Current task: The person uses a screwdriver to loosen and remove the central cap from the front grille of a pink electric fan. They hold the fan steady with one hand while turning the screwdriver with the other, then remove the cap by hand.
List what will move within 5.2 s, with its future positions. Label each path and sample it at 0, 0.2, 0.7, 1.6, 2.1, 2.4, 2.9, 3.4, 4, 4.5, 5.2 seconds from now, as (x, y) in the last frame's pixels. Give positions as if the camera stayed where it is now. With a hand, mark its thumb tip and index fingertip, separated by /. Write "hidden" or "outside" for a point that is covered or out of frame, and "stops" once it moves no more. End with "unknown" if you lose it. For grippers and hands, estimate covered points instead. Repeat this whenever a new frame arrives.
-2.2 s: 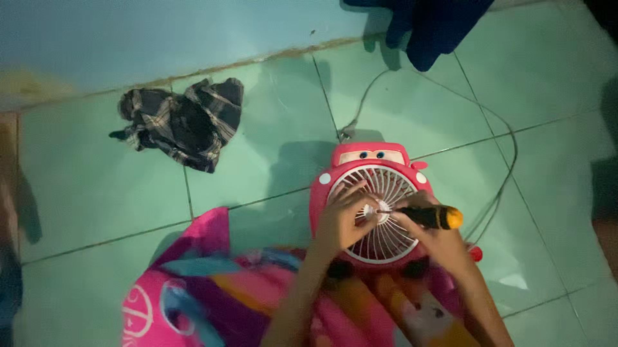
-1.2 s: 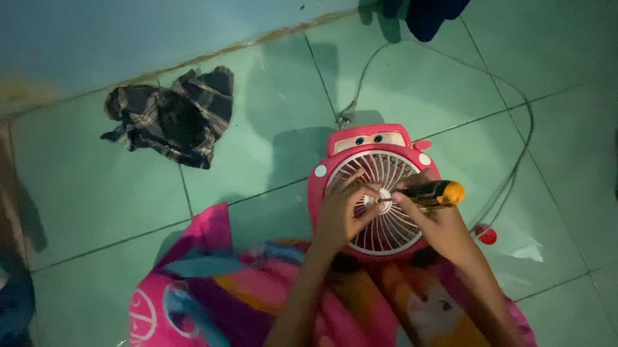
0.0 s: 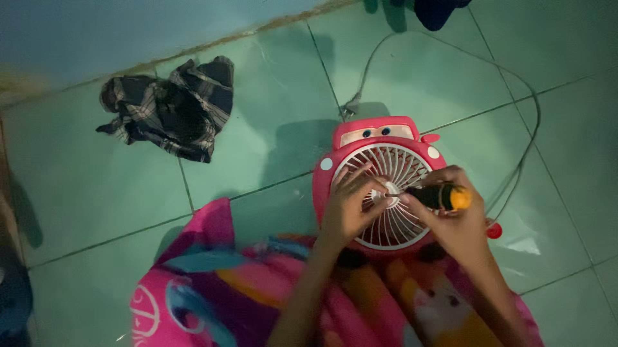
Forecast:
black and orange screwdriver: (432, 197) (429, 187) (431, 207) (436, 203) (431, 184) (435, 190) (437, 193) (438, 192) (438, 194) (430, 191) (424, 184)
left hand: (391, 201)/(383, 188) (391, 202)/(382, 188) (390, 202)/(381, 189) (390, 200)/(384, 178) (388, 200)/(389, 175) (389, 201)/(383, 163) (391, 200)/(385, 164) (390, 201)/(390, 172) (366, 198)/(382, 185) (357, 190)/(374, 189) (351, 194)/(365, 203)
right hand: (406, 198)/(429, 182) (413, 202)/(428, 181) (405, 206)/(426, 180) (420, 210)/(457, 189) (433, 196)/(441, 162) (428, 201)/(437, 176) (427, 200)/(434, 180) (425, 199)/(434, 178) (431, 198)/(443, 176) (427, 210)/(438, 177) (426, 199)/(439, 168)

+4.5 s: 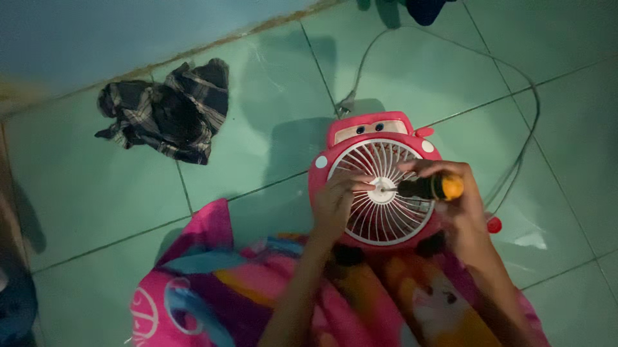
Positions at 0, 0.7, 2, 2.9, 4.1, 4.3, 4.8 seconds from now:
black and orange screwdriver: (424, 188) (417, 181) (414, 193) (431, 200) (419, 213) (414, 212) (407, 212)
small white round fan cap: (381, 190) (381, 190) (381, 190) (381, 190) (354, 178) (349, 176) (345, 171)
left hand: (353, 189)/(370, 186) (347, 192)/(362, 201) (345, 193)/(352, 208) (363, 200)/(359, 180) (358, 187)/(346, 171) (353, 185)/(346, 172) (340, 179)/(339, 172)
right hand: (422, 207)/(431, 174) (420, 196)/(433, 164) (412, 205)/(434, 172) (412, 210)/(436, 176) (424, 229)/(449, 206) (419, 228)/(431, 202) (409, 224)/(416, 206)

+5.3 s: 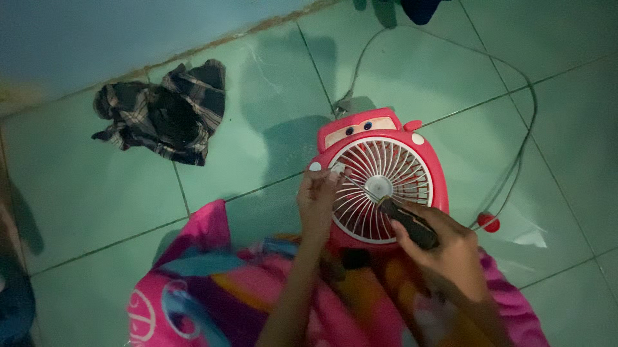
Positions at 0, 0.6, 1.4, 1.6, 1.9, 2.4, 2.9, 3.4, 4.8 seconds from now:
black and orange screwdriver: (398, 213) (412, 208) (413, 217) (412, 216) (418, 217) (410, 218) (401, 217) (399, 216) (404, 217)
small white round fan cap: (337, 170) (351, 178) (365, 184) (362, 184) (361, 184) (352, 183) (345, 182) (349, 182) (352, 185)
left hand: (333, 177)/(332, 176) (349, 188)/(342, 182) (363, 194)/(354, 186) (362, 196)/(352, 180) (360, 196)/(350, 181) (353, 192)/(347, 179) (347, 187)/(338, 180) (349, 188)/(342, 178) (356, 191)/(351, 180)
right hand: (395, 227)/(404, 205) (413, 222)/(417, 200) (407, 230)/(416, 210) (415, 227)/(411, 207) (416, 232)/(422, 209) (410, 234)/(409, 214) (405, 227)/(403, 211) (403, 226)/(396, 211) (404, 228)/(407, 212)

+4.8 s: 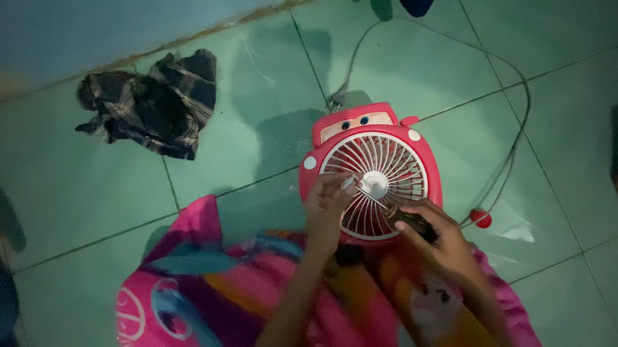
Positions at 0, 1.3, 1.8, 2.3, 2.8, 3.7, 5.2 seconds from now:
black and orange screwdriver: (401, 216) (400, 218) (397, 215) (392, 220) (401, 222) (414, 223) (411, 230)
small white round fan cap: (349, 183) (327, 176) (331, 176) (336, 178) (360, 188) (367, 188) (368, 190)
left hand: (352, 189)/(348, 177) (317, 178)/(327, 174) (327, 181)/(325, 178) (336, 185)/(326, 174) (363, 196)/(352, 180) (369, 195)/(366, 181) (370, 197)/(369, 181)
right hand: (401, 227)/(403, 211) (401, 230)/(404, 210) (395, 224)/(406, 202) (395, 228)/(393, 210) (398, 228)/(392, 213) (407, 234)/(424, 218) (395, 238)/(416, 213)

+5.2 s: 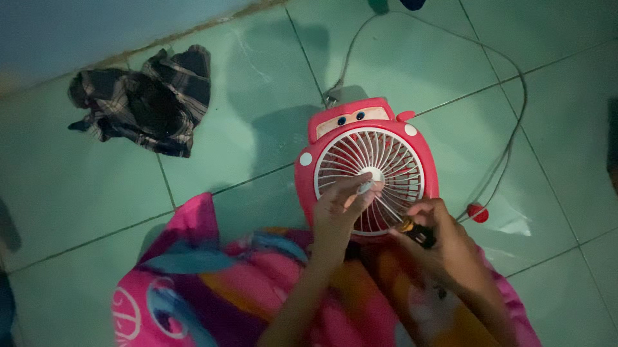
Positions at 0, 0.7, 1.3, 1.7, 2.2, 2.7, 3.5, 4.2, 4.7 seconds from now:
black and orange screwdriver: (408, 227) (406, 228) (409, 222) (406, 227) (403, 223) (400, 221) (416, 210) (444, 196) (463, 210)
small white round fan cap: (365, 187) (362, 185) (362, 187) (356, 185) (352, 183) (346, 182) (322, 173) (367, 184) (367, 187)
left hand: (367, 194)/(367, 178) (366, 192)/(365, 176) (367, 195)/(366, 178) (361, 192)/(358, 174) (356, 190)/(352, 173) (351, 189)/(343, 173) (316, 175)/(321, 169) (366, 199)/(360, 181) (368, 192)/(370, 172)
right hand: (393, 235)/(413, 210) (395, 241)/(403, 219) (405, 230)/(398, 210) (391, 236)/(409, 223) (399, 233)/(407, 217) (400, 230)/(399, 217) (410, 224)/(417, 215) (430, 189)/(423, 195) (446, 203)/(439, 211)

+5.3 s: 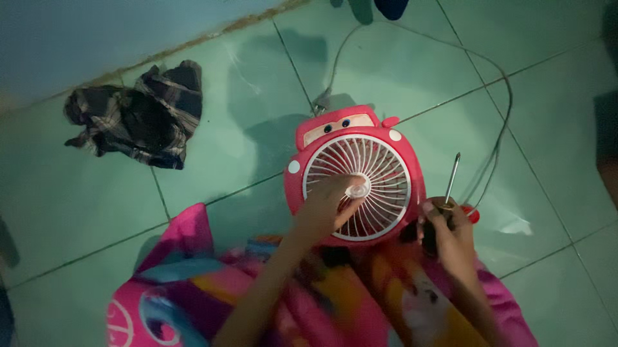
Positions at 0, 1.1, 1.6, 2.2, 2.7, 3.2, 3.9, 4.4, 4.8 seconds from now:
black and orange screwdriver: (443, 210) (393, 211) (401, 207) (400, 210) (399, 207) (407, 203) (395, 217) stops
small white round fan cap: (356, 190) (355, 183) (358, 185) (359, 184) (357, 185) (356, 185) (341, 174) stops
left hand: (363, 201)/(360, 179) (356, 204)/(359, 192) (355, 206)/(361, 193) (356, 206)/(360, 193) (355, 206)/(358, 195) (353, 201)/(352, 193) (333, 179)/(333, 176) (336, 183)/(330, 178) (338, 184)/(334, 179)
right hand: (430, 206)/(424, 209) (388, 217)/(393, 201) (401, 215)/(409, 198) (396, 217)/(406, 199) (398, 217)/(403, 200) (407, 213)/(413, 196) (388, 226)/(398, 209) (387, 228)/(398, 208) (390, 230)/(400, 213)

